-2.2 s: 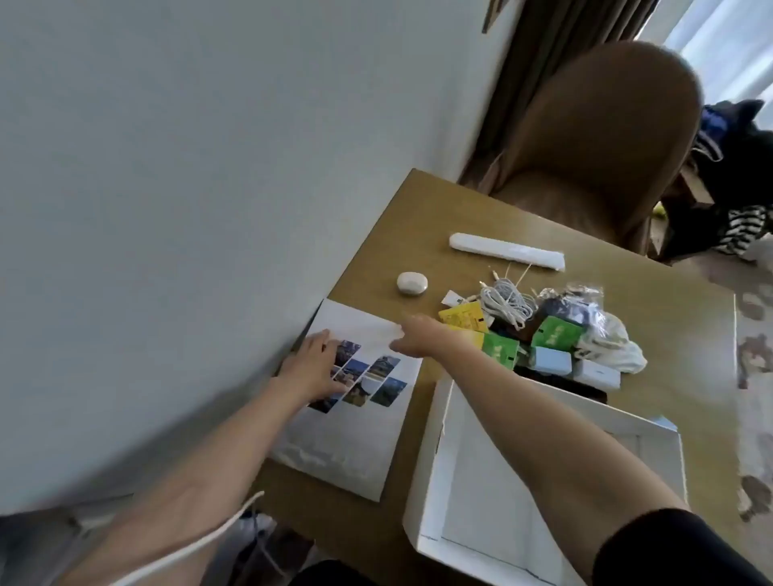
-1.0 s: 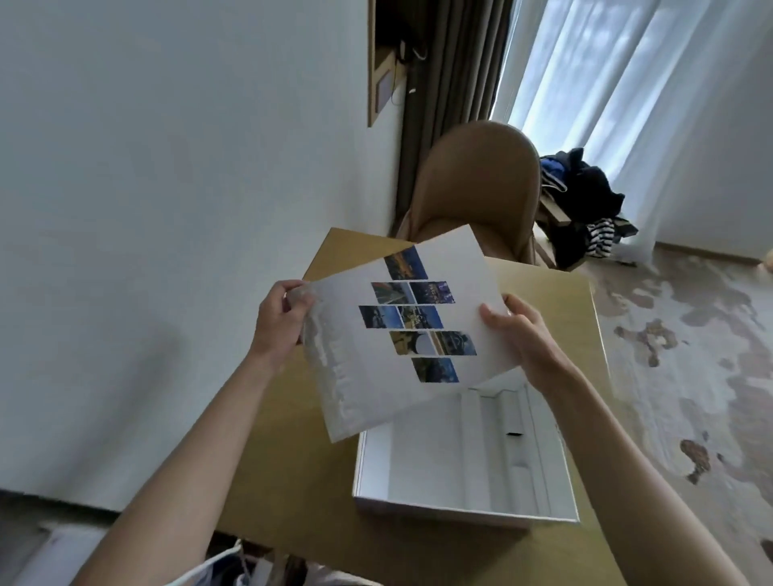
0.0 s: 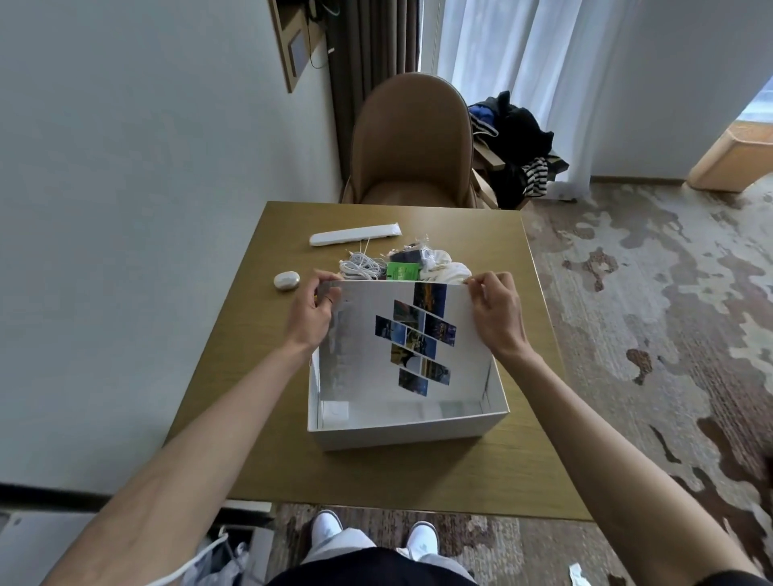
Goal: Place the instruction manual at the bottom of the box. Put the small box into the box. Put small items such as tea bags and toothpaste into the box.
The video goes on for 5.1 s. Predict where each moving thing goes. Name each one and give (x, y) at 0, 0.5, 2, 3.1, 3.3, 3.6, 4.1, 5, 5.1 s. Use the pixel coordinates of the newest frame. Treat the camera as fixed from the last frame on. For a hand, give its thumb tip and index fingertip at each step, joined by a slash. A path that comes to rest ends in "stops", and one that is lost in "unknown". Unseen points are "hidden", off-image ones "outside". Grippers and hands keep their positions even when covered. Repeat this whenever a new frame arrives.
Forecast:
white instruction manual with photo collage: (405, 350) (399, 387) stops
small white box: (439, 291) (439, 291) (439, 288) (393, 335) (381, 358) (375, 377) (364, 408) (340, 438) (340, 438)
small light blue box: hidden hidden (484, 310) (426, 320) (421, 325) (427, 356) (390, 403) (380, 432) (380, 432)
left hand: (338, 287)/(340, 281) (335, 327)/(337, 321) (423, 291)/(427, 277) (368, 309)/(376, 310) (356, 330)/(366, 328) (373, 362)/(394, 351) (363, 420)/(358, 405) (344, 287)/(354, 289) (341, 278)/(351, 279)
right hand: (472, 283)/(469, 288) (448, 319)/(453, 322) (477, 313)/(487, 304) (422, 325)/(422, 297) (418, 333)/(414, 308) (427, 365)/(421, 343) (385, 413)/(378, 391) (406, 281)/(399, 276) (409, 283)/(399, 274)

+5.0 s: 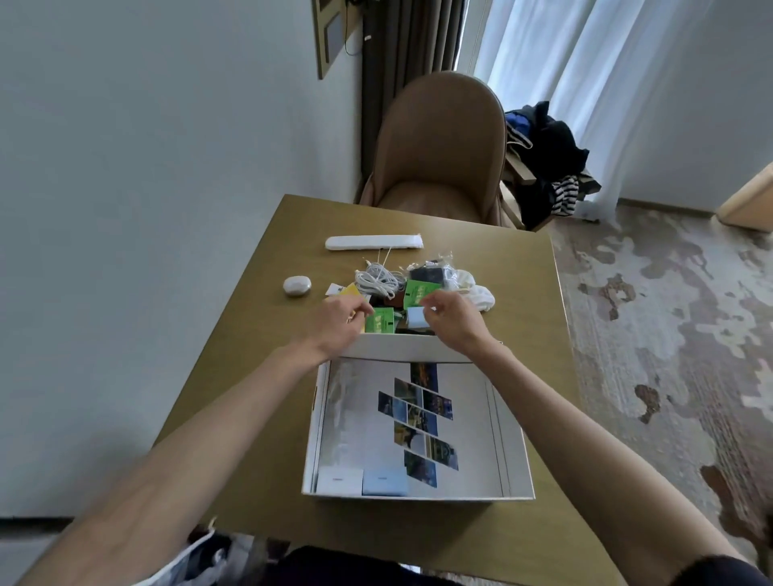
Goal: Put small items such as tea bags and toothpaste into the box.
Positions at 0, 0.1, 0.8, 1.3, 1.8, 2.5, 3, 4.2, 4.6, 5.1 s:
small light blue box: (417, 318) (419, 317) (416, 308) (420, 379) (428, 469) (424, 478) stops
yellow tea bag: (350, 319) (350, 319) (352, 333) (347, 295) (370, 390) (367, 383) (355, 378) (354, 386) stops
yellow tea bag: (351, 291) (351, 291) (351, 291) (351, 291) (351, 291) (351, 291) (351, 291) (347, 311) (336, 301) (293, 306)
green tea bag: (379, 320) (379, 320) (379, 320) (379, 320) (379, 320) (379, 320) (379, 320) (379, 320) (355, 334) (350, 336)
left hand: (362, 310)/(372, 312) (358, 297)/(368, 298) (351, 324)/(361, 304) (355, 292)/(351, 287) (379, 386)/(375, 380) (372, 378)/(370, 365) (325, 353)/(322, 337) (336, 319)/(324, 303) (319, 295)/(319, 297) (274, 297)/(277, 300)
right hand: (429, 309)/(421, 301) (430, 308)/(420, 295) (414, 310)/(422, 303) (413, 388)/(419, 371) (427, 483)/(427, 465) (374, 392)/(376, 393) (359, 376)/(374, 370) (382, 326)/(388, 321) (367, 331)/(370, 311) (358, 325)/(355, 322)

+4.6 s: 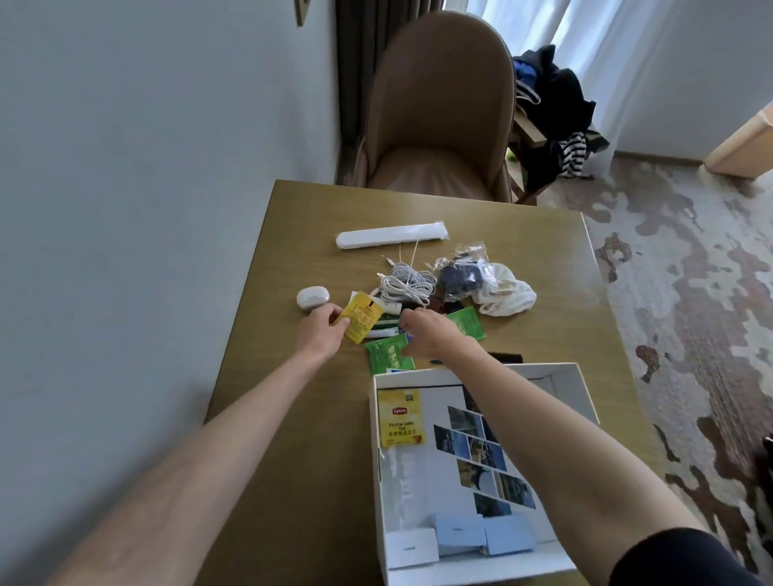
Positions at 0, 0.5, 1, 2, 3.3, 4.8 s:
yellow tea bag: (361, 317) (321, 336) (321, 357) (393, 417) (403, 439) hidden
green tea bag: (389, 354) (384, 359) (377, 359) (438, 414) (398, 409) (398, 409)
green tea bag: (465, 323) (465, 323) (465, 323) (465, 323) (454, 330) (401, 415)
long green snack stick: (386, 323) (386, 323) (386, 323) (386, 323) (418, 324) (400, 350)
left hand: (346, 316)/(345, 317) (302, 338)/(305, 338) (302, 359)/(303, 359) (428, 407)/(436, 391) (397, 331)/(407, 329) (391, 377)/(390, 358)
right hand: (404, 351)/(402, 325) (394, 346)/(389, 342) (380, 353)/(359, 329) (448, 410)/(445, 385) (468, 332)/(460, 315) (411, 409)/(416, 406)

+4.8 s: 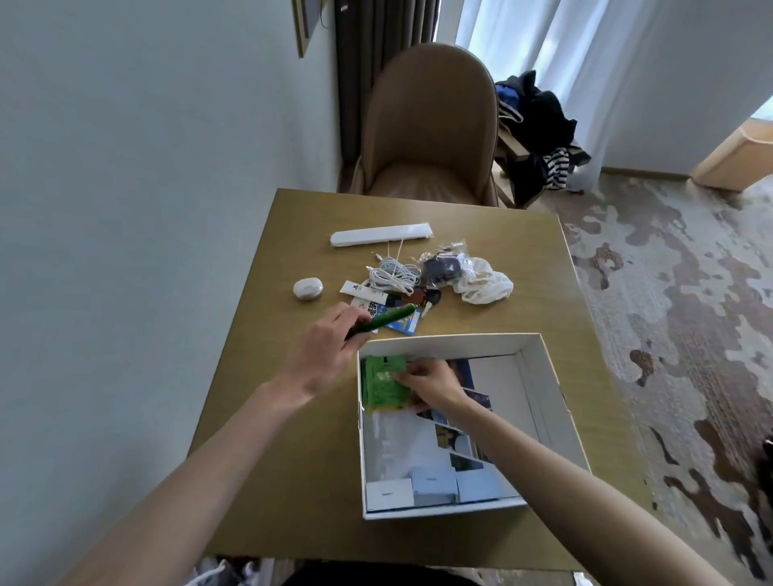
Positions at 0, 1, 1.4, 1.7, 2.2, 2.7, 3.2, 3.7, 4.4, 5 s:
green tea bag: (386, 387) (399, 405) (404, 413) stops
long green snack stick: (382, 320) (452, 375) (447, 369) stops
white oval earbud case: (308, 288) (308, 288) (308, 288) (308, 288) (308, 288) (314, 285) (321, 294) (340, 308) (454, 389) (446, 409)
white toothpaste tube with black cap: (364, 292) (364, 292) (364, 292) (364, 292) (364, 292) (364, 292) (357, 290) (368, 283) (507, 399) (466, 392)
left hand: (370, 337)/(370, 321) (455, 392)/(454, 386) (439, 373)/(448, 362) (372, 331)/(379, 325) (322, 325)/(327, 326) (313, 296)/(312, 271) (330, 291)/(326, 285) (350, 306)/(351, 296) (466, 402)/(464, 384) (423, 428)/(420, 381)
right hand: (393, 376)/(398, 375) (499, 405)/(494, 387) (494, 387)/(489, 380) (450, 316)/(443, 315) (354, 313)/(362, 308) (366, 298)/(379, 309) (372, 293)/(375, 284) (358, 278)/(373, 281) (493, 389)/(494, 391) (490, 402)/(479, 365)

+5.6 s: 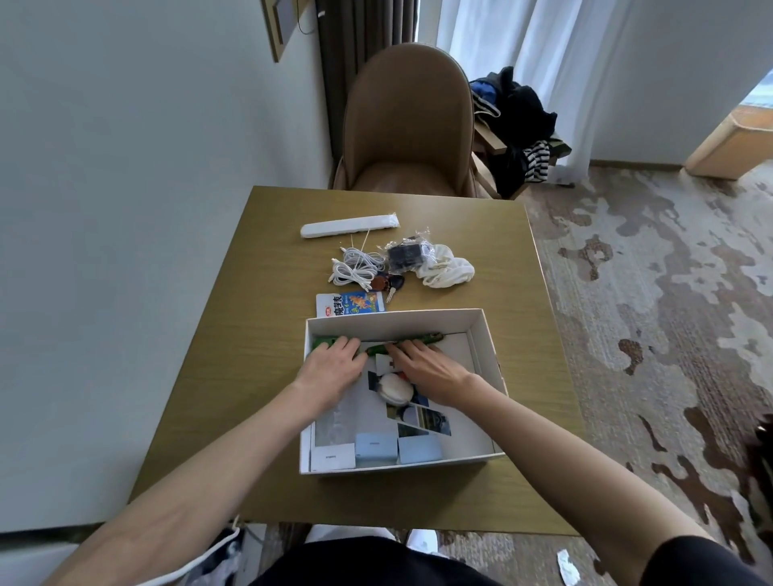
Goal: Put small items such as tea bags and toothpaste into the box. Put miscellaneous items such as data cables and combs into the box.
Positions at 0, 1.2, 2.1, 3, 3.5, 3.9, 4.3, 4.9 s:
white toothpaste tube with black cap: (384, 364) (406, 361) stops
blue and white snack packet: (350, 303) (350, 303) (356, 310) (323, 280) (372, 407) (385, 417) (376, 418) (363, 421)
coiled white data cable: (351, 275) (351, 275) (345, 271) (392, 261) (417, 354) (411, 388) (409, 411) (407, 419)
left hand: (338, 380)/(357, 352) (359, 342)/(360, 336) (332, 313)/(327, 288) (290, 282)/(279, 287) (342, 392)/(361, 383) (351, 409)/(376, 395) (342, 431)/(354, 428) (328, 396)/(330, 398)
right hand: (418, 372)/(390, 338) (391, 286)/(383, 283) (353, 277)/(355, 260) (385, 252)/(381, 264) (411, 376)/(419, 373) (425, 401)/(427, 396) (417, 414)/(416, 406) (423, 405)/(417, 402)

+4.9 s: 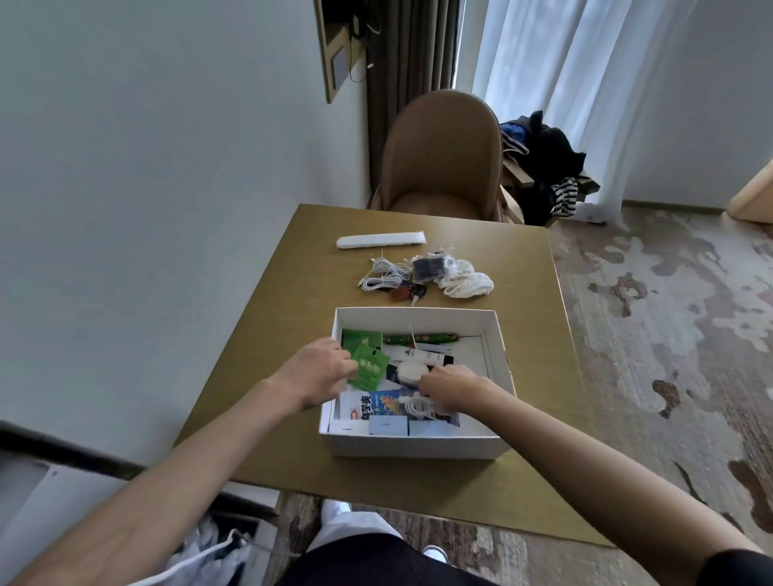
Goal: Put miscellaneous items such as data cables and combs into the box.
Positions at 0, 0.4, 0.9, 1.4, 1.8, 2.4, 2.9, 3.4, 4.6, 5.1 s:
coiled white data cable: (419, 406) (457, 419) (461, 413) stops
coiled white data cable: (380, 282) (380, 282) (380, 282) (380, 274) (389, 285) (390, 247) (394, 312) (394, 318) (451, 346) (451, 346)
keys with brown leather fob: (408, 292) (408, 292) (408, 292) (400, 291) (410, 287) (429, 269) (443, 368) (420, 393) stops
left hand: (349, 369)/(351, 374) (379, 379)/(379, 384) (365, 308)/(370, 315) (369, 278)/(371, 272) (383, 289)/(381, 274) (392, 256)/(389, 256) (396, 327)/(395, 316) (395, 333)/(394, 324) (406, 290)/(415, 290) (355, 276)/(359, 278)
right hand: (434, 392)/(430, 391) (472, 412)/(465, 406) (433, 297)/(429, 296) (410, 292)/(402, 277) (410, 285)/(408, 280) (440, 256)/(433, 250) (442, 349)/(435, 348) (433, 387)/(429, 382) (453, 285)/(450, 285) (397, 267)/(388, 255)

